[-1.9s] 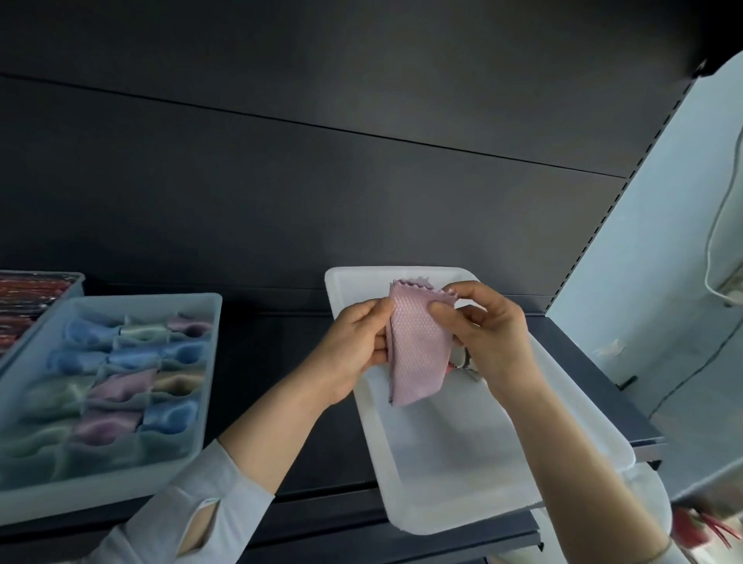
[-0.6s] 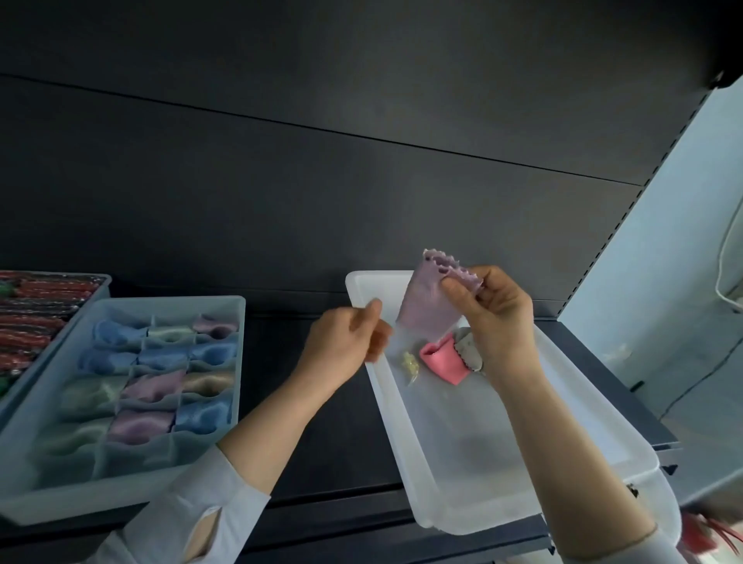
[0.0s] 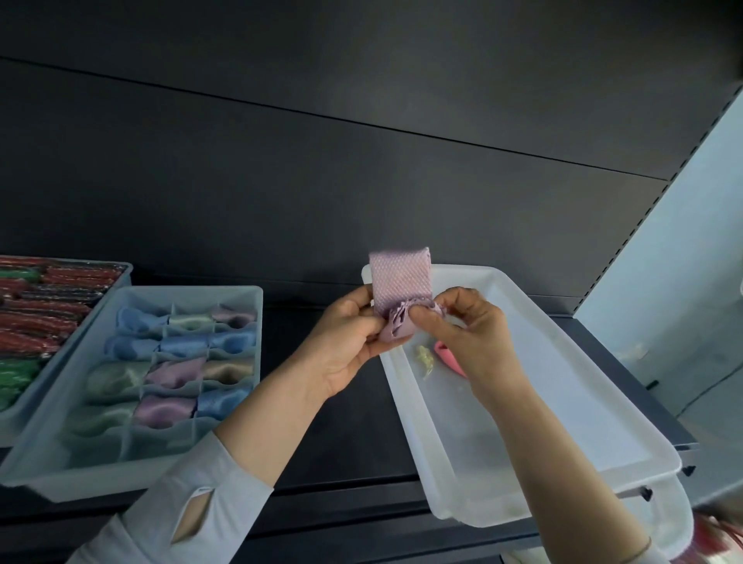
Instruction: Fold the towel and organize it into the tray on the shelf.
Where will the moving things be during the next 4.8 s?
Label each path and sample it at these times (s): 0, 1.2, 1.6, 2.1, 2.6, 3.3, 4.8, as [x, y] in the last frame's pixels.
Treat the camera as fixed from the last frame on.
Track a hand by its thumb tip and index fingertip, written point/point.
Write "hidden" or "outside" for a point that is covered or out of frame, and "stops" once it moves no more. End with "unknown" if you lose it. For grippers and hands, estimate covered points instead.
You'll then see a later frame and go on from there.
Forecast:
lilac cloth: [402, 291] [176, 370] [101, 418] [52, 454] [65, 454] stops
bright pink cloth: [448, 358] [448, 358] [448, 358] [448, 358] [448, 358] [451, 347] [348, 294]
left hand: [392, 328]/[408, 296] [170, 374]/[184, 344] [49, 400]/[64, 376] [23, 432]/[44, 414] [38, 416]/[62, 400] [407, 335]/[419, 326] [346, 259]/[366, 271]
right hand: [412, 312]/[428, 316] [195, 369]/[192, 362] [111, 433]/[116, 402] [69, 450]/[73, 445] [113, 422]/[121, 411] [450, 363]/[439, 344] [338, 317]/[336, 305]

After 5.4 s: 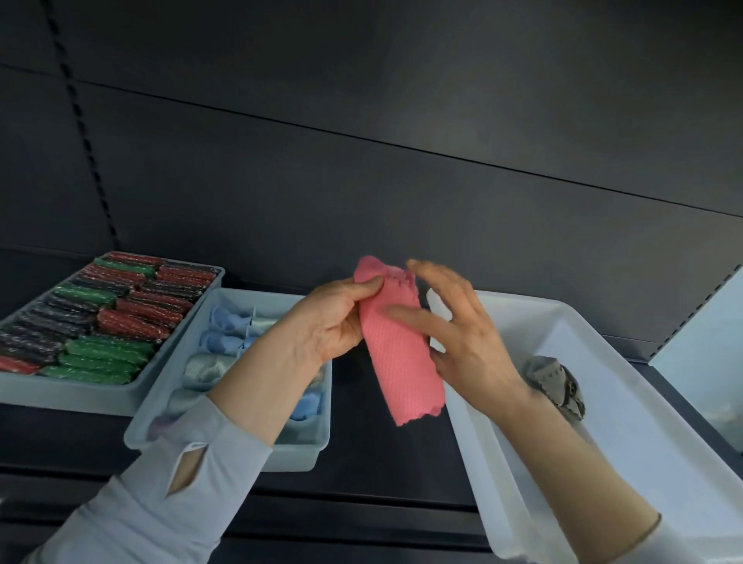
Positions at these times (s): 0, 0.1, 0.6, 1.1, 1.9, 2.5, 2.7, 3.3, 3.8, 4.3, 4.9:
bright pink cloth: [398, 341] [389, 343] [384, 317] [381, 314] [342, 333] [273, 342] [250, 349] [240, 425] [231, 430] [243, 430] [243, 430]
left hand: [383, 283]/[398, 280] [377, 285]/[388, 282] [363, 267]/[389, 277] [376, 299]/[389, 282] [319, 298]/[336, 296] [264, 332]/[272, 318] [245, 349]/[254, 330] [185, 420]/[197, 402] [183, 414]/[194, 425] [259, 382]/[267, 378] [510, 358]/[518, 351]
right hand: [413, 327]/[388, 301] [398, 341]/[379, 336] [390, 305]/[404, 335] [386, 303]/[394, 309] [367, 320]/[339, 313] [290, 337]/[271, 314] [288, 351]/[247, 333] [245, 438]/[245, 421] [229, 438]/[242, 428] [357, 382]/[353, 370] [564, 388]/[548, 374]

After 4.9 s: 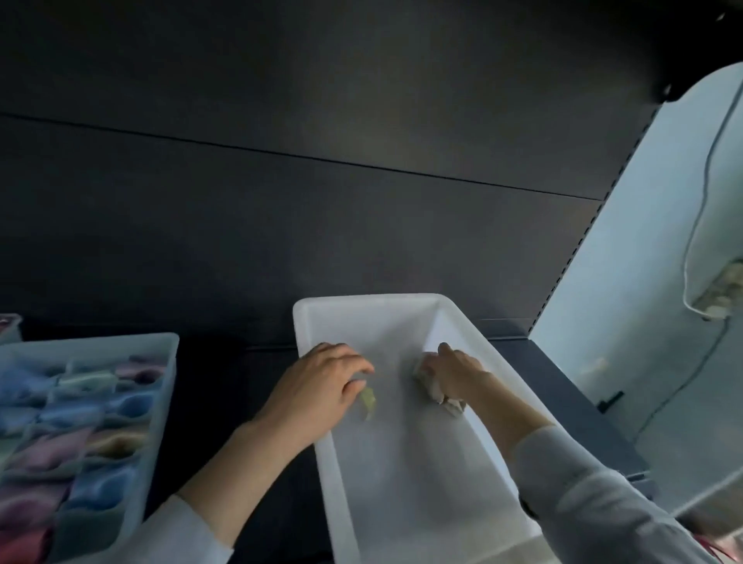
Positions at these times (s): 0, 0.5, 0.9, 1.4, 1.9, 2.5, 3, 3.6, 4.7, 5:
grey cloth: [439, 387] [392, 345] [369, 342] [312, 312] [296, 324] [248, 290] [250, 386] [231, 356] [147, 356] [75, 407]
left hand: [364, 374]/[375, 364] [412, 352]/[404, 313] [362, 324]/[367, 311] [297, 278]/[287, 220] [279, 281]/[267, 262] [230, 159]/[218, 154] [232, 329]/[246, 329] [195, 304]/[237, 323] [134, 373]/[150, 349] [63, 405]/[66, 380]
right hand: [443, 384]/[430, 372] [419, 306]/[415, 313] [401, 230]/[389, 269] [322, 243]/[320, 268] [301, 243]/[285, 268] [234, 237]/[235, 225] [261, 299]/[254, 301] [263, 307]/[223, 317] [151, 365]/[188, 339] [109, 402]/[83, 404]

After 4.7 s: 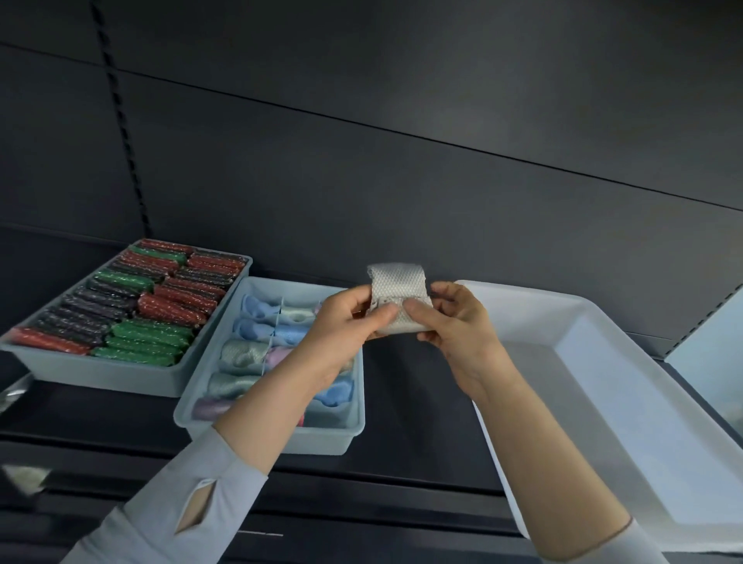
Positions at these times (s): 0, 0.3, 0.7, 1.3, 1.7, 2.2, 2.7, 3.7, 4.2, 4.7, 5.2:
grey cloth: [398, 297] [354, 323] [306, 346] [312, 412] [310, 406] [332, 404] stops
left hand: [395, 306]/[401, 292] [343, 320]/[354, 302] [285, 337]/[313, 335] [282, 439]/[299, 390] [281, 437]/[298, 394] [302, 334]/[309, 323] [310, 304]/[310, 307] [283, 305]/[284, 291] [273, 325]/[271, 314] [303, 326]/[309, 317] [312, 338]/[316, 331]
right hand: [406, 303]/[421, 290] [374, 324]/[373, 320] [310, 352]/[315, 335] [319, 406]/[317, 393] [305, 410]/[322, 403] [363, 300]/[354, 298] [345, 306]/[346, 312] [309, 306]/[306, 302] [297, 328]/[313, 326] [340, 334]/[344, 320] [351, 327]/[343, 321]

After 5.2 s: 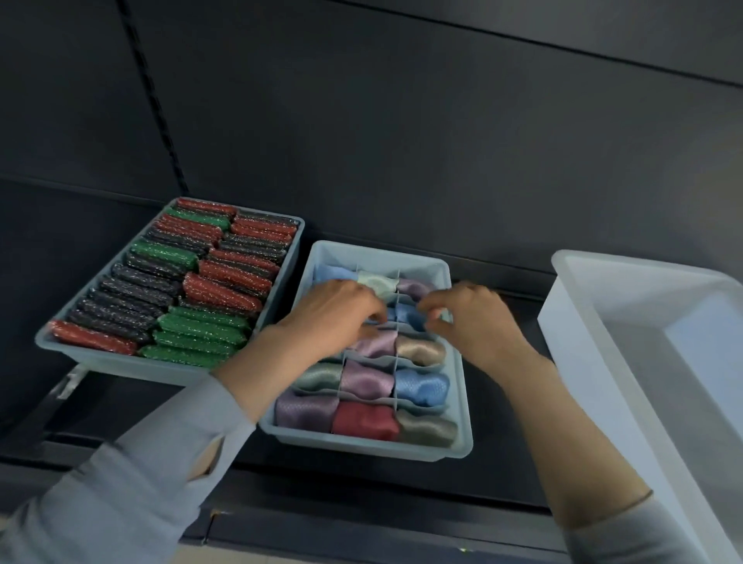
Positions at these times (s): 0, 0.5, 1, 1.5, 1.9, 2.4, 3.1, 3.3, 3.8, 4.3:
left hand: [384, 328]/[387, 317] [360, 331]/[376, 329] [321, 336]/[332, 325] [335, 369]/[333, 344] [314, 363]/[328, 353] [368, 375]/[369, 346] [387, 416]/[386, 412] [389, 410]/[391, 400] [322, 402]/[327, 389] [183, 289]/[193, 266]
right hand: [431, 316]/[420, 306] [418, 337]/[422, 347] [364, 343]/[364, 330] [364, 383]/[374, 376] [362, 377]/[343, 361] [420, 373]/[425, 362] [402, 416]/[393, 394] [403, 411]/[397, 391] [371, 411]/[361, 406] [304, 318]/[294, 308]

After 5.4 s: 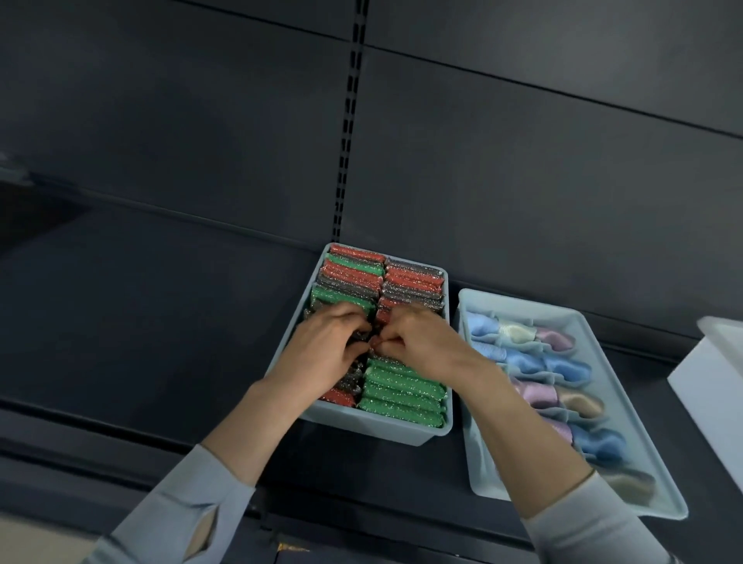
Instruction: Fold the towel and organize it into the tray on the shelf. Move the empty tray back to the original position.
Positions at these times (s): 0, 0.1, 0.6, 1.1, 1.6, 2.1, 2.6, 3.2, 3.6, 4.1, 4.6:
large white plastic tray: [715, 390] [715, 390] [715, 390] [715, 390] [715, 390] [715, 390] [715, 390] [715, 390] [715, 390] [715, 390] outside
left hand: [370, 345]/[370, 324] [368, 336]/[370, 319] [352, 329]/[361, 304] [356, 328]/[361, 304] [358, 329]/[364, 305] [379, 335]/[372, 294] [384, 349]/[382, 341] [363, 323]/[364, 300] [405, 316]/[410, 286] outside outside
right hand: [373, 347]/[377, 350] [377, 326]/[383, 333] [385, 317]/[382, 312] [397, 340]/[398, 354] [382, 352]/[375, 346] [409, 339]/[405, 333] [425, 322]/[421, 318] [388, 331]/[391, 300] [480, 331]/[478, 311] outside outside

